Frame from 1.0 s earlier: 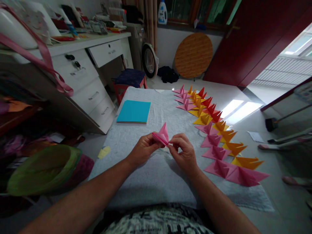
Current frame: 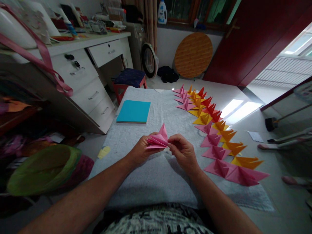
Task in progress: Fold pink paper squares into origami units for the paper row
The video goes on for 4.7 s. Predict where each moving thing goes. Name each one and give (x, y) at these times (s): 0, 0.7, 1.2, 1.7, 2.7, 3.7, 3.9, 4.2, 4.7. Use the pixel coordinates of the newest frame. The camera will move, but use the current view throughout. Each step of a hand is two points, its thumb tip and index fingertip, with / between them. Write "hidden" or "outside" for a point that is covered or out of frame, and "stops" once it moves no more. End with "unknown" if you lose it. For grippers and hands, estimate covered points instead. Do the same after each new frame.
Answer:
right hand: (168, 145)/(168, 143) (168, 145)/(164, 143) (167, 146)/(165, 145) (169, 145)/(167, 144) (169, 145)/(165, 144) (169, 148)/(165, 147) (168, 147)/(164, 148) (168, 146)/(166, 149) (169, 147)/(169, 143)

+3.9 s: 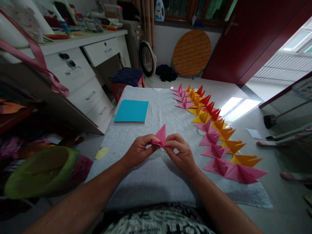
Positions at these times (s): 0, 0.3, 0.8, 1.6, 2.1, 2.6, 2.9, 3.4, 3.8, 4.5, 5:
pink folded origami paper: (160, 138) (160, 137) (158, 136) (159, 137) (159, 137) (159, 141) (161, 144) (161, 147) (162, 139) (164, 143) (166, 150)
left hand: (162, 146)/(161, 148) (162, 145)/(160, 148) (161, 144)/(160, 143) (163, 145)/(161, 145) (163, 145)/(157, 137) (163, 147)/(164, 143) (161, 146)/(164, 146) (161, 147)/(163, 147) (165, 147)/(163, 144) (168, 152)/(164, 154) (169, 153)/(160, 158)
right hand: (166, 147)/(163, 148) (166, 146)/(165, 148) (167, 147)/(167, 143) (163, 145)/(166, 147) (165, 144)/(167, 147) (168, 145)/(166, 145) (169, 144)/(166, 146) (167, 145)/(168, 142) (166, 144)/(168, 147) (165, 145)/(166, 149) (172, 140)/(173, 146)

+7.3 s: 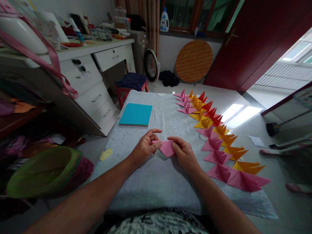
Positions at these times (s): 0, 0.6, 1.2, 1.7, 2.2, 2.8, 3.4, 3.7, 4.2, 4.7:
pink folded origami paper: (167, 148) (164, 133) (165, 141) (166, 145) (167, 144) (167, 144) (167, 141) stops
left hand: (163, 144)/(163, 134) (162, 142)/(162, 132) (165, 149)/(168, 148) (163, 147)/(170, 141) (166, 143)/(167, 144) (165, 142)/(165, 144) (162, 138)/(160, 139) (165, 141)/(167, 141) (160, 147)/(162, 146) (159, 145)/(160, 146)
right hand: (171, 143)/(168, 140) (174, 143)/(172, 135) (171, 143)/(165, 142) (172, 144)/(166, 141) (173, 142)/(167, 141) (171, 141)/(167, 142) (171, 136)/(171, 139) (171, 136)/(172, 138) (172, 146)/(167, 145) (178, 140)/(173, 141)

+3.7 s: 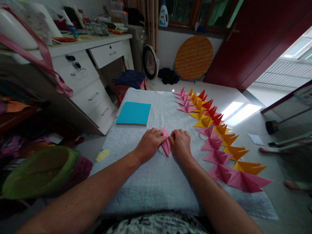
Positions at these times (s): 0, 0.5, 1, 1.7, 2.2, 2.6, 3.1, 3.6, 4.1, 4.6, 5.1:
left hand: (164, 141)/(165, 140) (159, 147)/(161, 145) (157, 145)/(159, 146) (167, 141)/(164, 147) (163, 141)/(164, 131) (158, 139)/(161, 137) (162, 145)/(164, 142) (159, 138)/(157, 140) (157, 141)/(158, 142) (154, 149)/(156, 149) (156, 143)/(156, 144)
right hand: (170, 136)/(171, 137) (171, 146)/(166, 144) (177, 140)/(172, 141) (170, 144)/(164, 141) (173, 145)/(164, 140) (171, 144)/(163, 140) (168, 141)/(163, 140) (169, 140)/(164, 138) (167, 147)/(158, 141) (169, 146)/(164, 144) (170, 141)/(166, 139)

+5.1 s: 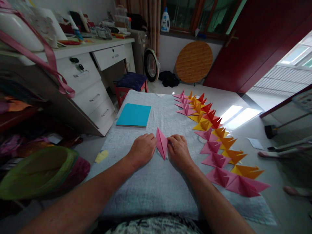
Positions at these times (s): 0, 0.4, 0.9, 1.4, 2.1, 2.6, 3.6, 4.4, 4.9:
pink folded origami paper: (161, 143) (161, 144) (167, 143) (166, 139) (168, 139) (167, 140) (166, 138) (164, 136) (164, 139)
left hand: (155, 145)/(155, 146) (157, 145)/(161, 135) (161, 149)/(166, 140) (162, 142)/(163, 143) (166, 146)/(168, 142) (164, 145)/(166, 142) (166, 145)/(165, 142) (168, 148)/(164, 144) (164, 142)/(161, 141)
right hand: (169, 144)/(165, 141) (167, 144)/(162, 140) (170, 138)/(170, 140) (169, 141)/(169, 142) (169, 140)/(170, 141) (169, 140)/(168, 143) (164, 147)/(164, 142) (168, 145)/(164, 142) (166, 144)/(164, 144)

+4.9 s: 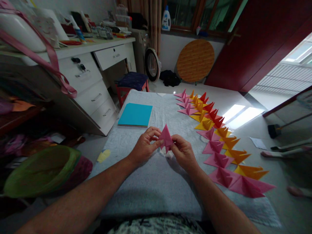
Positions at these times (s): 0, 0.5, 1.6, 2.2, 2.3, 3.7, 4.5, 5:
pink folded origami paper: (166, 138) (165, 143) (168, 141) (169, 141) (169, 141) (171, 141) (166, 148) (163, 144)
left hand: (166, 141)/(163, 141) (166, 145)/(164, 145) (166, 151)/(164, 147) (168, 147)/(165, 147) (169, 148)/(166, 147) (170, 148)/(167, 149) (170, 146)/(166, 150) (167, 142)/(164, 143)
right hand: (168, 144)/(166, 144) (172, 145)/(166, 145) (169, 146)/(166, 146) (168, 144)/(166, 144) (169, 144)/(167, 144) (166, 145)/(165, 145) (173, 138)/(174, 142) (184, 132)/(182, 135)

